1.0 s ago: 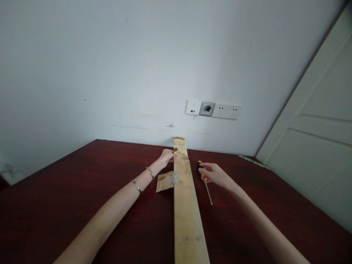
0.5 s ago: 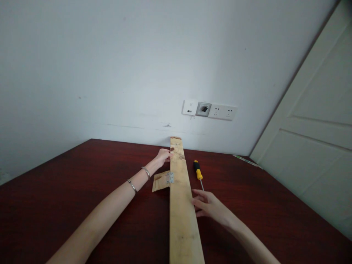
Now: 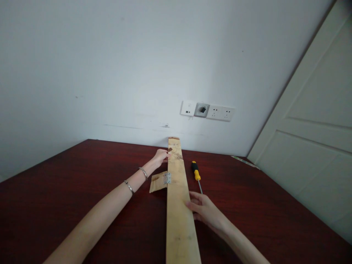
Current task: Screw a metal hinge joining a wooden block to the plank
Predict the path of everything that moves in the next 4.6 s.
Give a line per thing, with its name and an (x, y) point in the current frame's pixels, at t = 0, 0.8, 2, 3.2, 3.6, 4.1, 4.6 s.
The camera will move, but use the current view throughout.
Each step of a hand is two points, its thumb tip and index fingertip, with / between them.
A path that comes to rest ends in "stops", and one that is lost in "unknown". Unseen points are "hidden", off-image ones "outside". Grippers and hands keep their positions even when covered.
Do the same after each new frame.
long wooden plank: (179, 202) (179, 201) (180, 210) (179, 212) (178, 214) (180, 214) (184, 212)
small hinged wooden block: (158, 182) (158, 182) (157, 180) (170, 176) (171, 177) (171, 175) (158, 170)
left hand: (172, 158)/(173, 155) (174, 158)/(172, 156) (151, 194)/(159, 170) (179, 184)/(185, 153) (183, 188)/(191, 166) (180, 182)/(190, 156) (147, 178)/(161, 155)
right hand: (184, 202)/(178, 196) (185, 198)/(179, 196) (186, 195)/(180, 195) (184, 200)/(178, 199) (184, 199)/(179, 199) (185, 198)/(180, 198) (189, 195)/(183, 193)

